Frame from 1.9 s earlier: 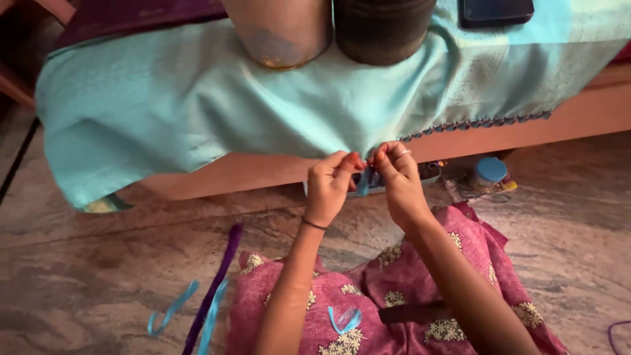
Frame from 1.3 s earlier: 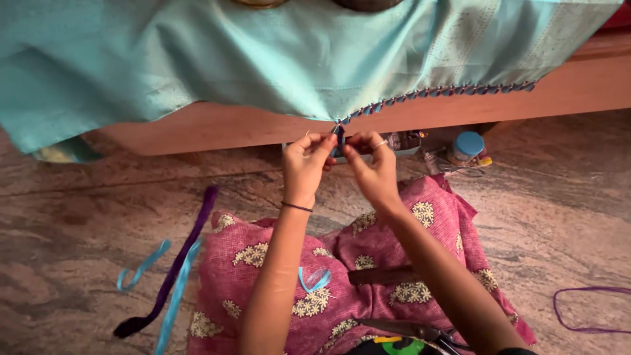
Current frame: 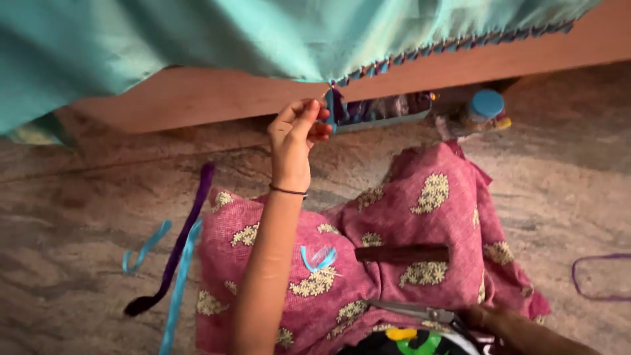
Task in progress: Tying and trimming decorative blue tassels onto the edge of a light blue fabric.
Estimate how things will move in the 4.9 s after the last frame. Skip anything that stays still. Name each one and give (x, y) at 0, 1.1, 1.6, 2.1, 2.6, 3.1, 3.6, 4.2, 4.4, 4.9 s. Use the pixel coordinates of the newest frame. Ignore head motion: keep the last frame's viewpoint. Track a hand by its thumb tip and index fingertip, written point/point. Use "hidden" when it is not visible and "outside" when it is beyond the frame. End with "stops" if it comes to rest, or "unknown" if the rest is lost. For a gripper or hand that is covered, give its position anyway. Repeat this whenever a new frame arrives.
light blue fabric with tassels: (291, 25) outside outside outside outside outside outside (298, 0) (299, 2) (278, 28)
large black-handled scissors: (442, 316) (421, 166) (413, 168) (410, 164) (438, 146) (452, 123) (436, 110) (432, 113) (429, 113) (435, 135)
light blue thread bundle on a needle: (330, 110) (336, 99) (335, 104) (334, 108) (326, 108) (328, 111) (332, 119) hidden hidden hidden
purple thread bundle on a needle: (338, 106) (341, 96) (338, 98) (335, 100) (332, 102) (328, 119) (332, 122) hidden hidden hidden
left hand: (309, 108)/(316, 110) (322, 85)/(326, 87) (321, 88)/(328, 89) (317, 79)/(324, 82) (328, 76)/(338, 85) (327, 93)/(340, 97) (332, 97)/(344, 99) (335, 96)/(343, 99) (335, 95)/(342, 99) (326, 99)/(336, 102)
right hand: (489, 339)/(476, 327) (438, 189)/(445, 201) (428, 192)/(432, 196) (422, 187)/(430, 194) (439, 175)/(457, 173) (452, 166)/(474, 141) (444, 151)/(474, 128) (446, 151)/(471, 132) (447, 152)/(467, 136) (448, 170)/(451, 148)

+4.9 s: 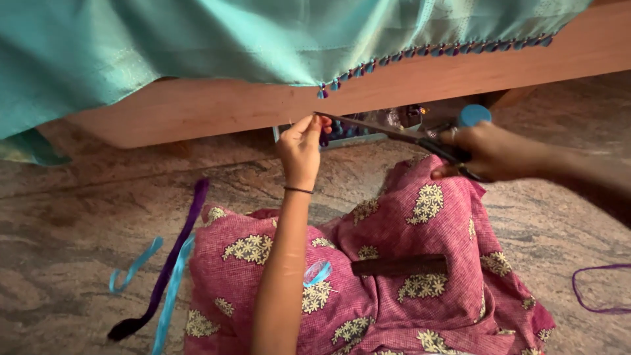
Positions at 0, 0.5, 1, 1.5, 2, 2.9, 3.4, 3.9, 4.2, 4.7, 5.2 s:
light blue fabric with tassels: (286, 27) (286, 27) (286, 27) (286, 27) (286, 27) (254, 27) (256, 14) outside (271, 14) (265, 19) (266, 21)
large black-handled scissors: (412, 138) (400, 321) (380, 307) stops
light blue thread bundle on a needle: hidden (303, 140) (306, 140) (362, 151) (376, 153) (379, 170) stops
purple thread bundle on a needle: hidden (306, 132) (309, 130) (345, 139) (384, 148) (390, 169) stops
left hand: (316, 116)/(326, 118) (296, 114)/(307, 114) (301, 115)/(311, 114) (301, 122)/(303, 122) (299, 135)/(292, 138) (303, 89)/(304, 86) (309, 90)/(311, 86) (297, 88)/(304, 85) (308, 92)/(317, 90) (320, 88)/(327, 88) (335, 88)/(342, 86)
right hand: (434, 178)/(436, 157) (454, 349)/(446, 313) (323, 170)/(322, 155) (419, 200)/(418, 212) (426, 200)/(433, 217) (426, 210)/(438, 215) (333, 97)/(324, 90) (364, 99)/(366, 87) (436, 58)/(423, 66) (453, 53)/(447, 57) (450, 54)/(447, 56)

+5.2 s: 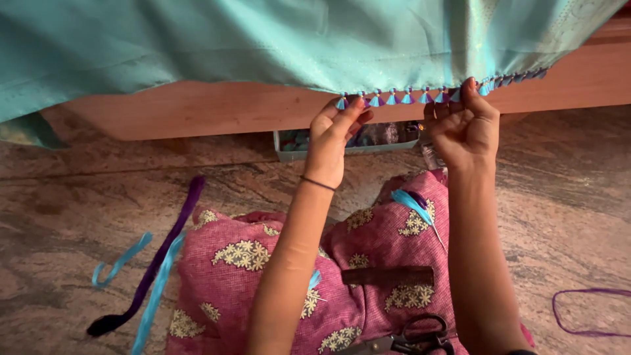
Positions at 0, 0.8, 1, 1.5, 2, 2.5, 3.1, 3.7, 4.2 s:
light blue fabric with tassels: (301, 32) (296, 29) (297, 27) (291, 27) (293, 30) (294, 22) (286, 25) (287, 31) (292, 37)
left hand: (357, 103)/(363, 101) (348, 100)/(349, 98) (342, 102)/(346, 105) (354, 103)/(349, 97) (351, 100)/(351, 95) (363, 100)/(364, 94) (370, 101)/(370, 98) (368, 100)/(364, 104) (327, 82)/(365, 76)
right hand: (472, 82)/(469, 83) (394, 100)/(392, 95) (355, 106)/(360, 94) (388, 94)/(387, 91) (376, 115)/(383, 112) (381, 102)/(399, 88) (476, 78)/(451, 75) (518, 73)/(490, 74) (591, 52)/(579, 59)

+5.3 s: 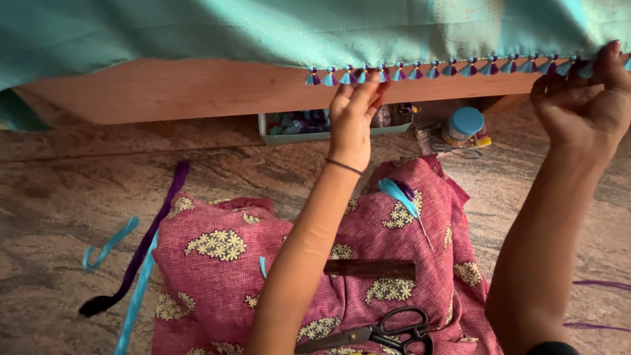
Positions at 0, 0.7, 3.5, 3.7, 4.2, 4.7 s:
light blue fabric with tassels: (291, 22) (305, 19) (294, 29) (283, 32) (294, 37) (287, 33)
left hand: (374, 80)/(372, 78) (279, 87)/(280, 92) (304, 129)/(298, 129) (302, 116)/(299, 103) (317, 116)/(322, 114) (273, 117)/(298, 108)
right hand: (612, 59)/(595, 55) (613, 82)/(604, 83) outside (509, 170)/(505, 183) (422, 231)/(425, 230) (421, 228)/(423, 224)

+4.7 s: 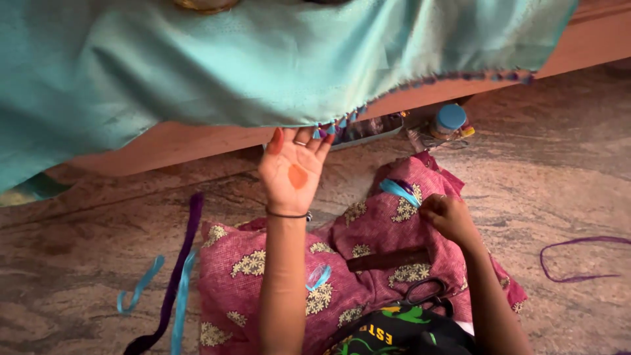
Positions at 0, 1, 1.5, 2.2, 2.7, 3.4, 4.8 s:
light blue fabric with tassels: (276, 57) (259, 101) (255, 96) (264, 66) (266, 64) (271, 64) (251, 65)
purple thread bundle on a needle: (405, 186) (405, 186) (434, 170) hidden hidden hidden hidden
left hand: (275, 133)/(295, 122) (277, 120)/(282, 120) (276, 117)/(281, 118) (296, 125)/(297, 126) (302, 126)/(304, 126) (303, 127)/(306, 131) (304, 122)/(308, 125)
right hand: (423, 213)/(424, 209) (430, 205)/(430, 203) (468, 194)/(462, 184) (329, 158)/(327, 147) (322, 139)/(323, 135) (311, 133)/(308, 126) (317, 139)/(316, 135)

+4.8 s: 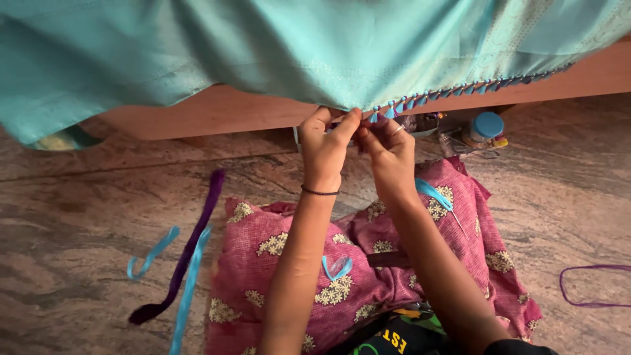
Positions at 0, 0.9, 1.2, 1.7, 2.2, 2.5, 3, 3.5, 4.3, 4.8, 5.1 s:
light blue fabric with tassels: (315, 41) (323, 38) (326, 36) (329, 34) (328, 31) (328, 36) (320, 42) stops
purple thread bundle on a needle: hidden (356, 143) (366, 141) (381, 138) (378, 133) (378, 133) (373, 128) (363, 132) (363, 120) (365, 125) (362, 128)
left hand: (355, 110)/(358, 114) (348, 112)/(351, 117) (359, 85)/(368, 103) (365, 81)/(374, 89) (378, 119)/(369, 96) (375, 112)/(387, 100) (370, 106)/(373, 109) (362, 99)/(376, 104) (352, 113)/(351, 113) (363, 116)/(355, 114) (364, 114)/(354, 110)
right hand: (361, 130)/(361, 126) (370, 120)/(395, 91) (359, 117)/(360, 108) (368, 130)/(364, 116) (399, 107)/(389, 103) (393, 88)/(388, 81) (381, 76)/(381, 76) (379, 70)/(380, 68) (369, 85)/(373, 83) stops

